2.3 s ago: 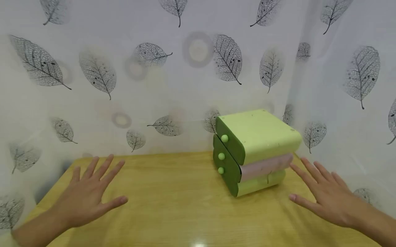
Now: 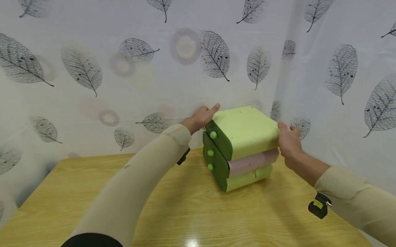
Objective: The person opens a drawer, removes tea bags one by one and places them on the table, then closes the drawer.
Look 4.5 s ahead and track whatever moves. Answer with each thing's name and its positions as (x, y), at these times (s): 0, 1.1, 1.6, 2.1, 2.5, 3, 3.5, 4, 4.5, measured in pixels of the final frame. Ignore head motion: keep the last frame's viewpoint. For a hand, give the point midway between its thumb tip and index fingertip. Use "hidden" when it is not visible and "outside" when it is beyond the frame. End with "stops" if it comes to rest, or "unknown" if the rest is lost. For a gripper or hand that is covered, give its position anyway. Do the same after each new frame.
light green three-drawer cabinet: (243, 136) (239, 136) (228, 135) (217, 135) (204, 136) (195, 138) (184, 138) (180, 136) (178, 131)
dark green drawer with round knob: (217, 136) (215, 139) (208, 143) (200, 149) (193, 154) (189, 159) (184, 160) (182, 157) (178, 151)
left hand: (213, 108) (208, 118) (197, 123) (184, 132) (174, 138) (165, 146) (153, 153) (151, 149) (152, 142)
right hand: (289, 122) (277, 125) (265, 123) (249, 120) (235, 120) (223, 117) (205, 118) stops

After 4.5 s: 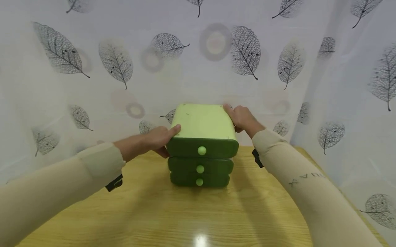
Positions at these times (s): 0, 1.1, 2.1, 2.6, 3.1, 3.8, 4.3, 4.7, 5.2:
dark green drawer with round knob: (202, 148) (205, 142) (205, 142) (206, 140) (205, 141) (206, 146) (207, 148) (207, 150) (208, 155)
left hand: (178, 138) (187, 123) (191, 120) (191, 121) (191, 121) (191, 122) (186, 124) (180, 127) (180, 129)
right hand: (228, 114) (233, 121) (211, 153) (200, 150) (200, 150) (200, 157) (202, 160) (201, 163) (201, 172)

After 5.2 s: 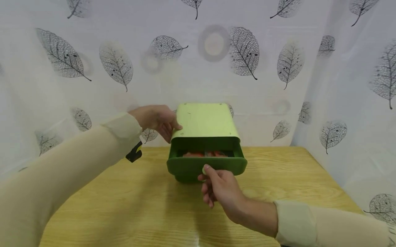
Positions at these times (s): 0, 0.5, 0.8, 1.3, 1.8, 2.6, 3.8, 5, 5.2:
dark green drawer with round knob: (207, 155) (207, 159) (207, 161) (207, 164) (207, 168) stops
red and black tea bag: (216, 154) (216, 154) (216, 154) (216, 154) (216, 154) (216, 154) (216, 154) (221, 186) (218, 185)
right hand: (200, 173) (201, 182) (200, 186) (201, 193) (200, 202) (200, 209) outside (212, 176) (213, 179)

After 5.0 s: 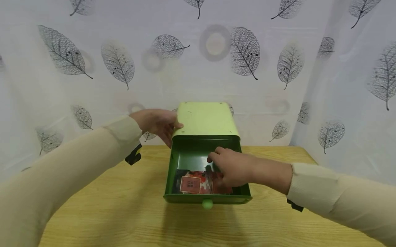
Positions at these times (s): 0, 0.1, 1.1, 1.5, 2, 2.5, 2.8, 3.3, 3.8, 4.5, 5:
red and black tea bag: (222, 183) (219, 182) (219, 177) (229, 160) (243, 138) (260, 131) (270, 136) (276, 156) (275, 168) (276, 170) (275, 173)
right hand: (213, 174) (213, 177) (217, 172) (226, 154) (243, 132) (259, 127) (267, 130) (271, 150) (272, 162) (272, 164) (272, 166)

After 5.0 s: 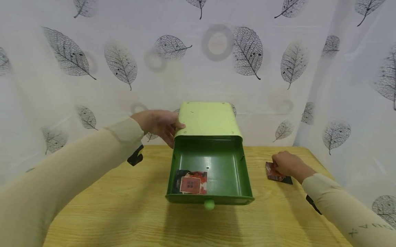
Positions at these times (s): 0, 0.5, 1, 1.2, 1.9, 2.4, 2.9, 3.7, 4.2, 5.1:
red and black tea bag: (278, 174) (277, 174) (275, 172) (274, 170) (268, 157) (267, 152) stops
right hand: (275, 167) (272, 172) (273, 179) (274, 176) (271, 163) (271, 159) (271, 156) (272, 141) (260, 127) (193, 169)

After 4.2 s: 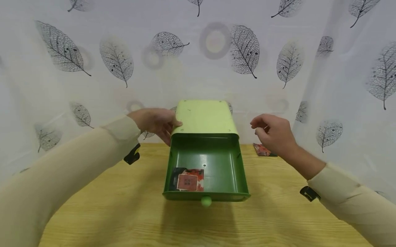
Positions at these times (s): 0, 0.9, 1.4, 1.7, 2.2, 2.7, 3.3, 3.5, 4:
red and black tea bag: (187, 180) (187, 180) (187, 180) (187, 180) (193, 181) (200, 178) (209, 167) (213, 161) (231, 132)
right hand: (256, 126) (191, 167) (182, 170) (183, 175) (189, 178) (198, 174) (207, 158) (213, 151) (233, 125)

